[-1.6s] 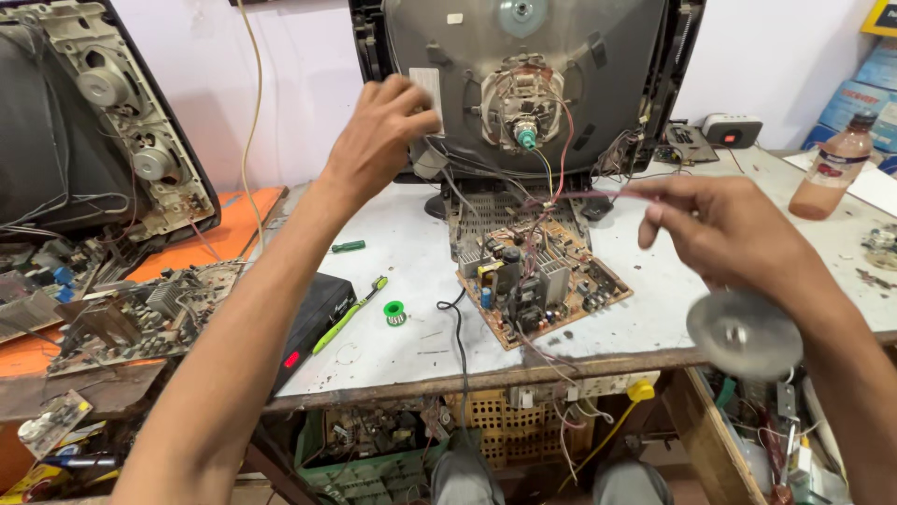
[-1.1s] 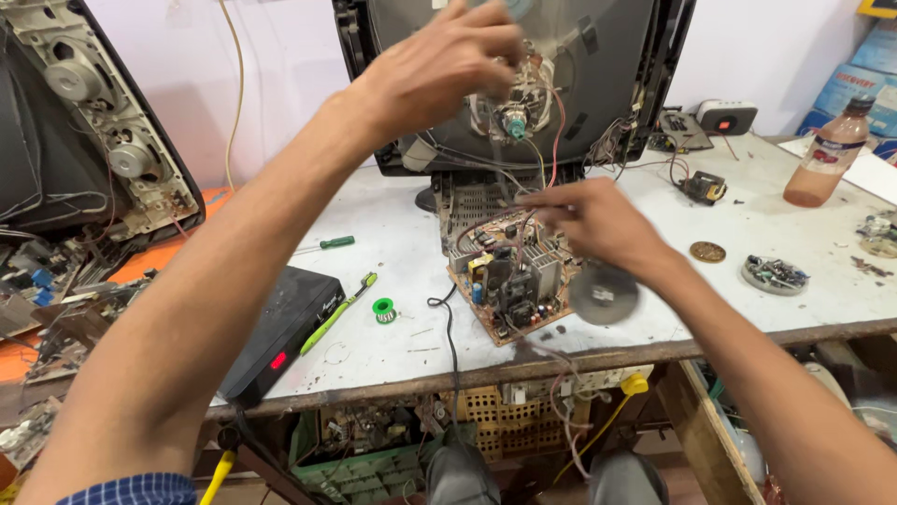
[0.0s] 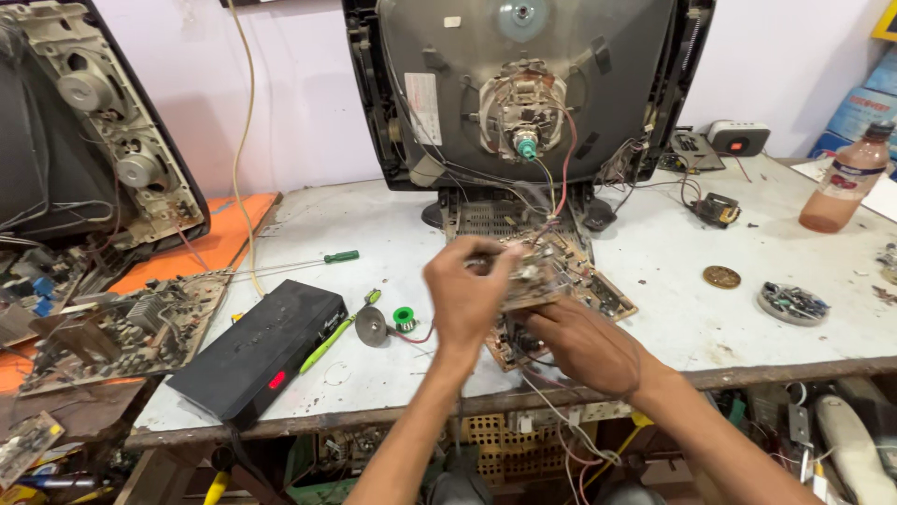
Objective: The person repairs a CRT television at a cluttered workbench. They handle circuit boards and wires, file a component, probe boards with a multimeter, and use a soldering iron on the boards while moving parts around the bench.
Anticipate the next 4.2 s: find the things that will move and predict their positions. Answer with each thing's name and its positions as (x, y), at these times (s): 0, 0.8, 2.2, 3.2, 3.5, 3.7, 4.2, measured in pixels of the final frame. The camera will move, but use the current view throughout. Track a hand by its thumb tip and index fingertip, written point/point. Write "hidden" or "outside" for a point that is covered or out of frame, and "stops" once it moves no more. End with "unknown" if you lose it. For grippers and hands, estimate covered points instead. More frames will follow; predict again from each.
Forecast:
small brown circuit board with white socket: (530, 278) (542, 275) (536, 315) (534, 325) stops
loose pinkish-red wire: (569, 456) (584, 450) (549, 415) (581, 477) (615, 481) (610, 449) (571, 488)
left hand: (516, 246)/(508, 246) (522, 302)/(519, 248) (521, 339)/(515, 285) (537, 417)/(524, 411) (554, 416)/(545, 408) (574, 436)/(569, 418) (568, 456)/(588, 442)
right hand: (551, 336)/(530, 321) (615, 273)/(590, 259) (566, 491)/(581, 437) (623, 461)/(643, 413) (597, 503)/(585, 470) (599, 504)/(605, 495) outside

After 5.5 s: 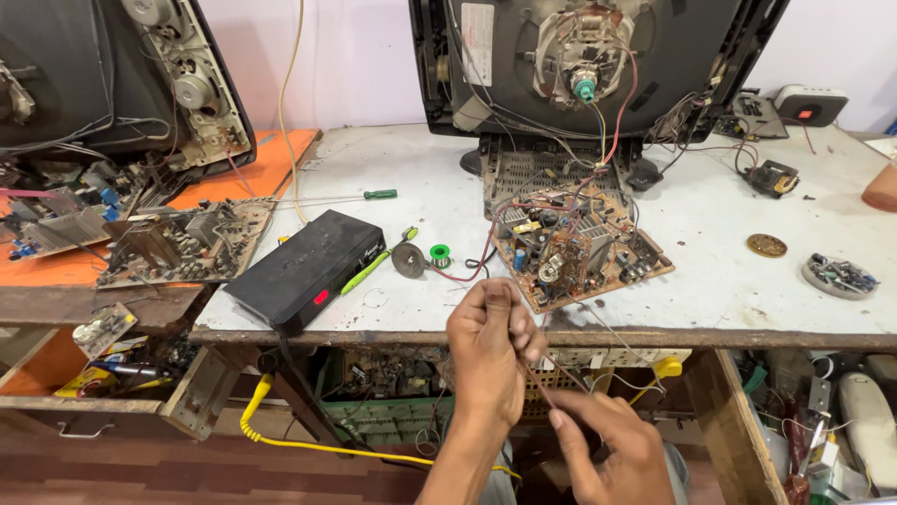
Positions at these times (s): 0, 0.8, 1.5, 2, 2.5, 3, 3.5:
loose pinkish-red wire: (540, 386) (547, 332) (573, 307) (544, 322) (562, 332) (578, 394) (567, 398)
left hand: (498, 285)/(517, 301) (547, 302)/(555, 335) (562, 316)/(567, 294) (510, 280)/(524, 285) (550, 303)/(558, 304) (495, 292)/(502, 284) (506, 308)/(508, 298)
right hand: (561, 416)/(558, 394) (555, 344)/(559, 332) (580, 326)/(578, 317) (569, 338)/(562, 335) (560, 337)/(553, 337) (707, 419)/(708, 411) (807, 449)/(803, 410)

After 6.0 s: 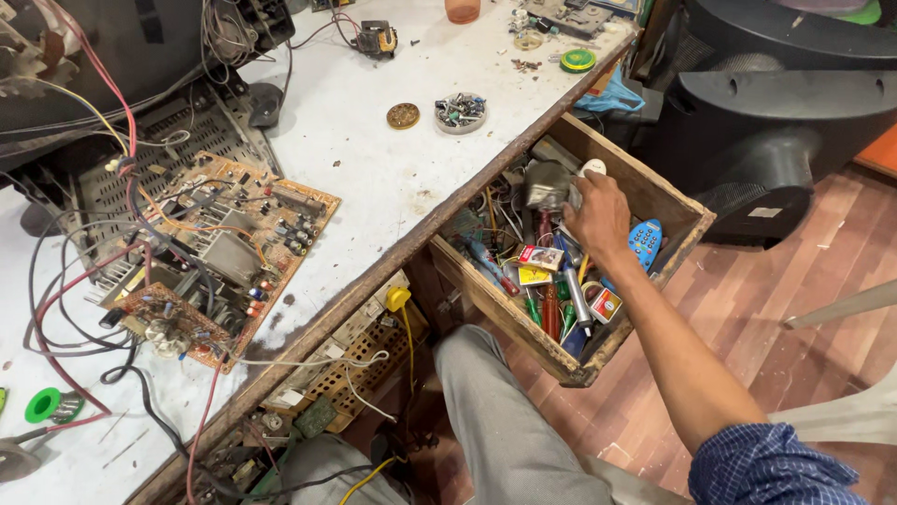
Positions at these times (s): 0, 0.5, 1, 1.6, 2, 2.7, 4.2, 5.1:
loose pinkish-red wire: hidden hidden (198, 502) outside outside outside outside outside
cream oblong plastic handset: (589, 182) (586, 204) (586, 204) (586, 204) (586, 204) (586, 204) hidden hidden
right hand: (571, 204)/(574, 183) (523, 223)/(524, 225) (517, 237)/(518, 236) (505, 232)/(527, 217) (487, 255)/(505, 228) (505, 284)/(522, 281) outside/(38, 494) (24, 503)/outside

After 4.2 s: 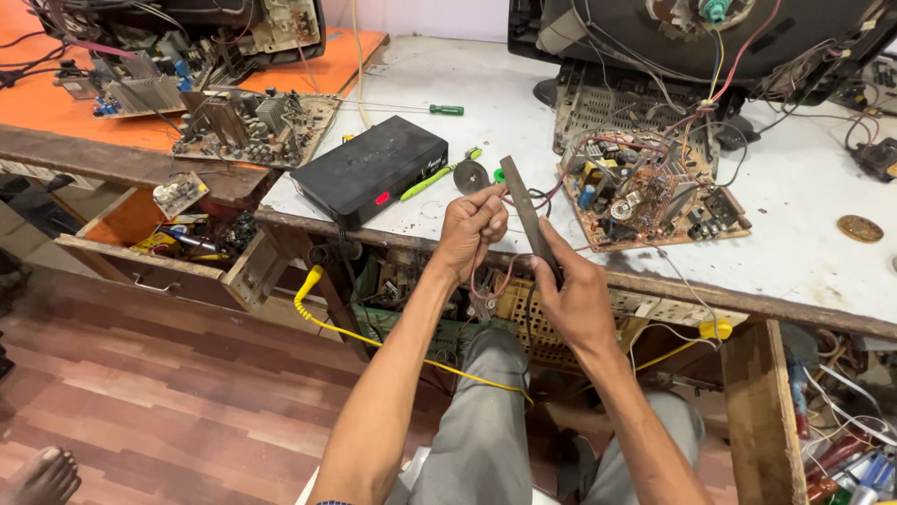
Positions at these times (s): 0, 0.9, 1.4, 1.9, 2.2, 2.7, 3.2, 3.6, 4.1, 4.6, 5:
loose pinkish-red wire: (485, 292) (489, 297) (482, 294) (483, 292) (488, 295) (493, 291) (499, 295) (494, 290) (495, 293) (491, 288) (516, 245)
flat metal file: (528, 217) (534, 155) (516, 185) (516, 152) (519, 151) (537, 166) (536, 208) (529, 202) (529, 190) (532, 201) (521, 203)
left hand: (501, 193)/(518, 178) (490, 193)/(515, 185) (492, 193)/(517, 191) (488, 191)/(514, 184) (487, 192)/(513, 184) (500, 193)/(517, 180) (515, 216)/(519, 206) (511, 217)/(519, 206) (511, 223)/(524, 211) (513, 218)/(518, 203) (505, 215)/(514, 198)
right hand: (534, 253)/(544, 212) (533, 209)/(547, 173) (526, 209)/(538, 172) (520, 210)/(534, 174) (523, 201)/(538, 165) (540, 217)/(556, 182) (550, 254)/(555, 214) (537, 240)/(543, 206) (533, 228)/(543, 198) (539, 245)/(549, 212) (529, 248)/(535, 218)

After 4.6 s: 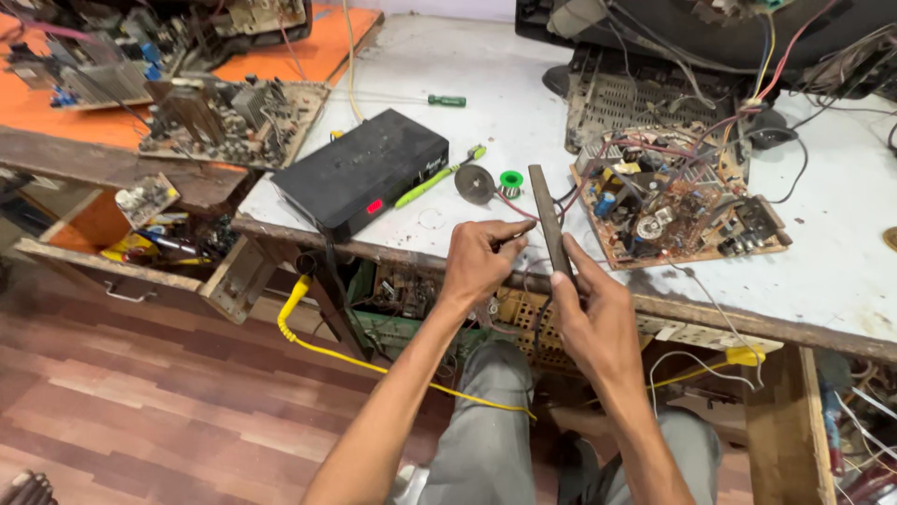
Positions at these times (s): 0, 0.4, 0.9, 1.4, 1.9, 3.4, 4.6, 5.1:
loose pinkish-red wire: (498, 321) (527, 275) (525, 271) (525, 274) (524, 270) (503, 311) (494, 331) (495, 333)
flat metal file: (548, 224) (535, 228) (543, 243) (534, 220) (542, 219) (554, 250) (528, 216) (520, 193)
left hand: (524, 241)/(530, 223) (516, 239)/(526, 219) (511, 246)/(528, 226) (512, 249)/(529, 231) (510, 248)/(529, 230) (501, 216)/(513, 219) stops
right hand: (556, 277)/(567, 236) (545, 282)/(550, 243) (549, 289)/(554, 249) (541, 266)/(554, 226) (547, 275)/(556, 238) (560, 306)/(576, 262) (534, 258)/(539, 210) (531, 243)/(532, 199)

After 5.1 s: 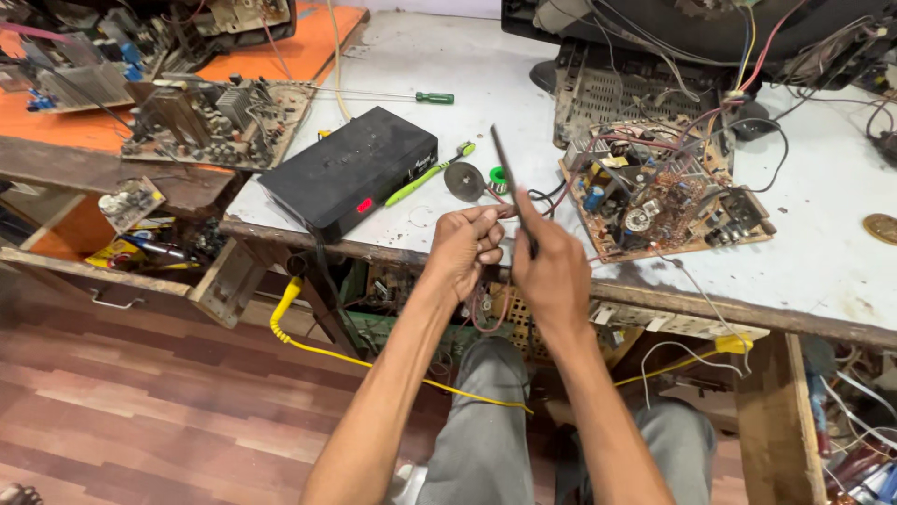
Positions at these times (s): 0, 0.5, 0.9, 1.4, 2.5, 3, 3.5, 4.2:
loose pinkish-red wire: (489, 328) (489, 328) (490, 328) (488, 326) (488, 324) (487, 322) (511, 275) (499, 329)
flat metal file: (512, 188) (518, 194) (508, 211) (520, 185) (512, 201) (534, 170) (549, 211) (545, 244)
left hand: (494, 210)/(512, 213) (491, 208)/(509, 210) (492, 207)/(507, 209) (494, 207)/(512, 209) (495, 206)/(510, 204) (491, 206)/(507, 199) (512, 229)/(518, 216) (521, 245)/(524, 231)
right hand: (524, 237)/(524, 193) (521, 242)/(523, 197) (518, 243)/(521, 197) (526, 240)/(530, 195) (522, 240)/(523, 194) (533, 228)/(545, 188) (547, 267)/(567, 226) (556, 298)/(561, 250)

